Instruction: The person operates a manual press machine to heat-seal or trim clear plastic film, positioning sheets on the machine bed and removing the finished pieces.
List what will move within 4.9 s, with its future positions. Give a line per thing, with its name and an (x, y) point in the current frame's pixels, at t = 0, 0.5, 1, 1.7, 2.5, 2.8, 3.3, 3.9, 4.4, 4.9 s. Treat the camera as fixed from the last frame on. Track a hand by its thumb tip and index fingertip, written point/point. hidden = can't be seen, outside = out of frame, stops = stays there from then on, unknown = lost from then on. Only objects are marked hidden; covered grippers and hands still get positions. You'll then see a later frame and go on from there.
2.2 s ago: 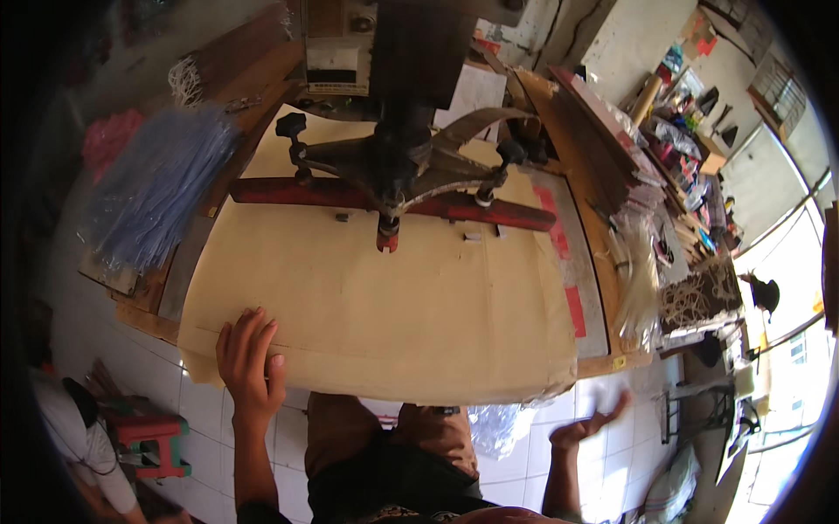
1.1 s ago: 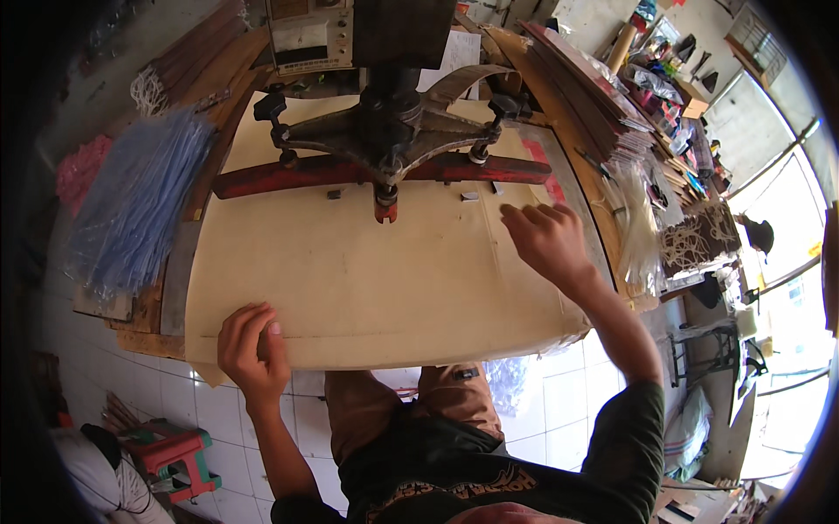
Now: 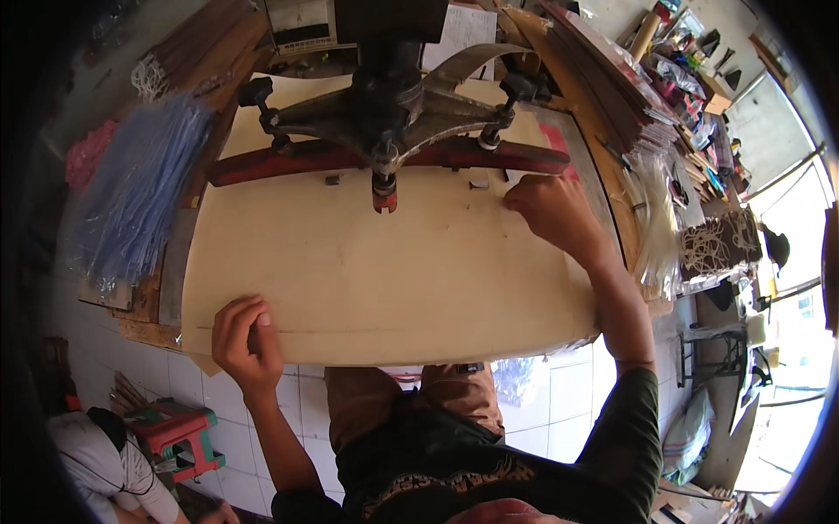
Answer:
left hand: (262, 317)/(263, 309) (264, 312)/(264, 307) (264, 314)/(265, 310) (341, 299)/(338, 286) (395, 313)/(422, 303) (394, 311)/(423, 298) (395, 313)/(424, 299) (390, 315)/(423, 298) (398, 313)/(431, 298) (404, 312)/(434, 297)
right hand: (520, 205)/(513, 206) (571, 174)/(573, 173) (474, 194)/(492, 204) (424, 244)/(439, 245) (433, 264)/(414, 241) (435, 258)/(413, 245) (440, 261)/(415, 250) stops

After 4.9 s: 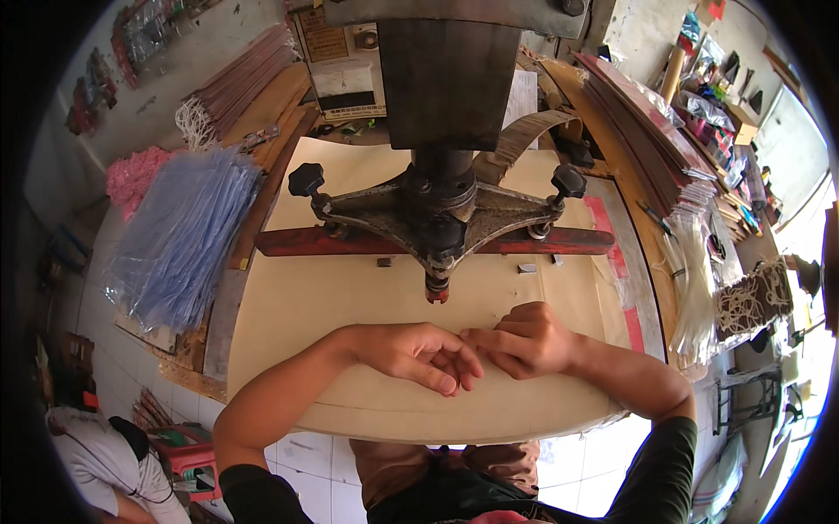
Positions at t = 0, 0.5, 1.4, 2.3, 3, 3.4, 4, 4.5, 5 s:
right hand: (487, 345)/(469, 334) (489, 347)/(468, 333) (493, 342)/(474, 334) (491, 350)/(475, 341) (491, 355)/(473, 342) (491, 353)/(474, 342) (502, 348)/(481, 339) stops

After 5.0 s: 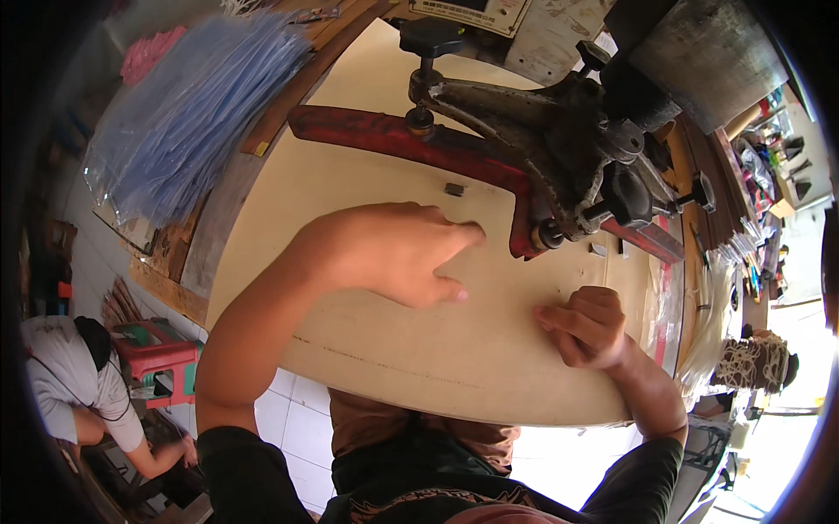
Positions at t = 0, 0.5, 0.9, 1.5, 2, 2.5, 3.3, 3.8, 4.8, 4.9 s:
left hand: (462, 299)/(469, 248) (494, 280)/(474, 211) (491, 275)/(468, 212) (492, 274)/(474, 209) (491, 272)/(473, 210) (490, 274)/(473, 210) (488, 271)/(472, 211) (487, 270)/(473, 208) (480, 271)/(469, 211) (478, 270)/(468, 213)

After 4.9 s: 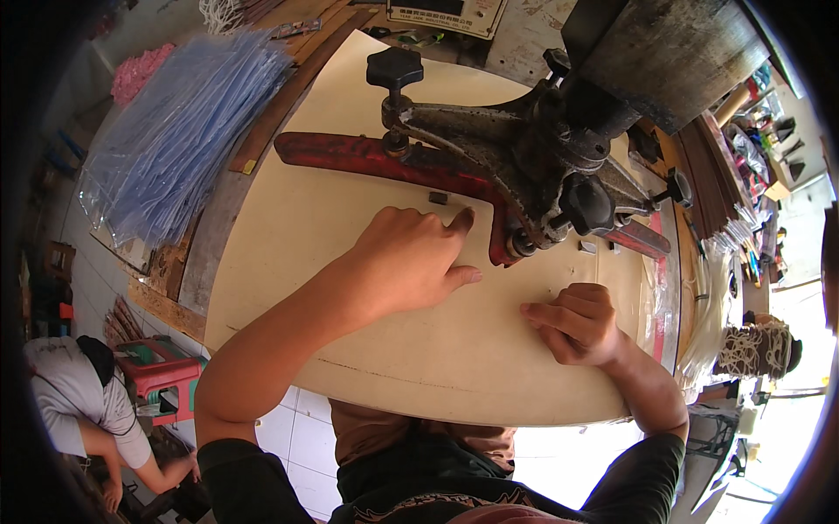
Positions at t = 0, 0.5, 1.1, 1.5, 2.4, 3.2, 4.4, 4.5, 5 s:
clear plastic bag: hidden hidden hidden hidden (111, 72) (432, 340) (561, 368) (559, 371) (513, 409)
left hand: (467, 274)/(454, 218) (471, 278)/(460, 214) (461, 278)/(461, 216) (219, 128)/(235, 104) unknown
right hand: (543, 318)/(527, 310) (542, 319)/(527, 309) (540, 315)/(525, 308) (534, 312)/(523, 302) (527, 311)/(520, 303) (562, 341)/(545, 291) (718, 301)/(695, 280) (717, 302)/(697, 283) (659, 342)/(676, 320)

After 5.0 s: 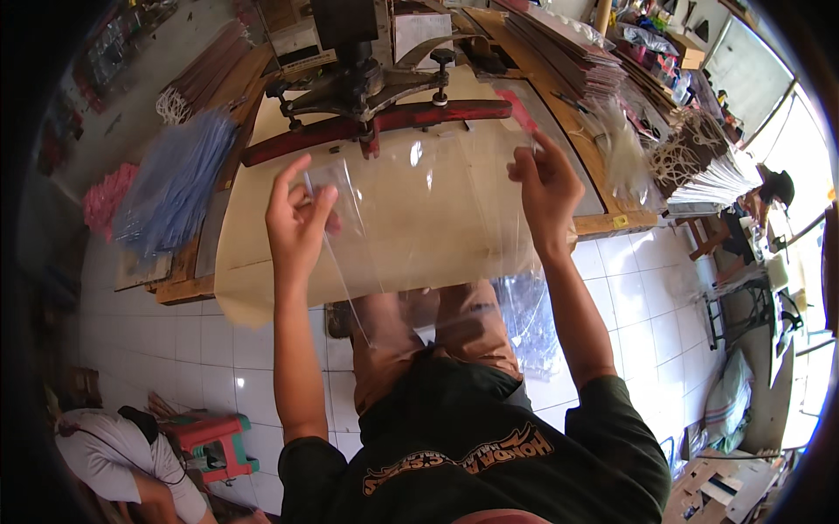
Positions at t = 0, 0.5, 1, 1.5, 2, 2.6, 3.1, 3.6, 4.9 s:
clear plastic bag: (422, 238) (431, 251) (435, 256) (423, 261) (430, 260) (427, 262) (429, 260) (431, 264) (438, 256)
left hand: (332, 190)/(312, 161) (343, 230)/(325, 207) (356, 239)/(347, 236) (352, 249)/(347, 248) (358, 245)/(353, 255) (378, 237)/(386, 212) (373, 244)/(379, 240) (363, 261)/(375, 244) (360, 240)/(367, 224)
right hand: (522, 154)/(531, 135) (520, 189)/(526, 183) (532, 211)/(531, 205) (528, 212)/(520, 199) (531, 219)/(512, 206) (504, 226)/(508, 215) (507, 242)/(497, 234) (524, 261)/(505, 243) (532, 250)/(513, 214)

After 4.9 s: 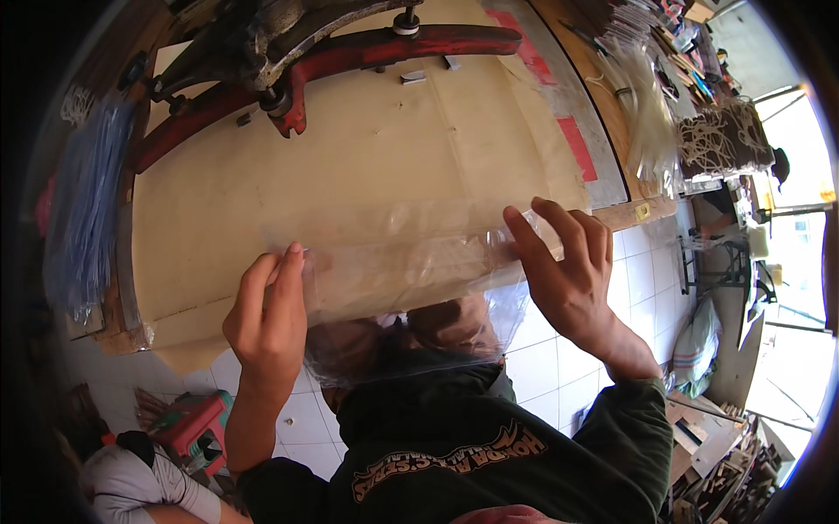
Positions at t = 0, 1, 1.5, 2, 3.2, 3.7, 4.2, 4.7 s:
clear plastic bag: (406, 286) (409, 285) (392, 284) (393, 281) (405, 289) (402, 292) (399, 304) (412, 315)
left hand: (291, 263)/(294, 248) (289, 264)/(287, 253) (295, 266)/(293, 254) (297, 277)/(295, 254) (301, 274)/(300, 256) (306, 247)/(279, 197) (291, 287)/(249, 243) (279, 296)/(237, 235)
right hand: (535, 255)/(515, 213) (526, 252)/(532, 239) (530, 251)/(536, 237) (535, 247)/(533, 233) (521, 251)/(518, 232) (511, 244)/(520, 214) (525, 253)/(521, 223) (549, 304)/(540, 283)

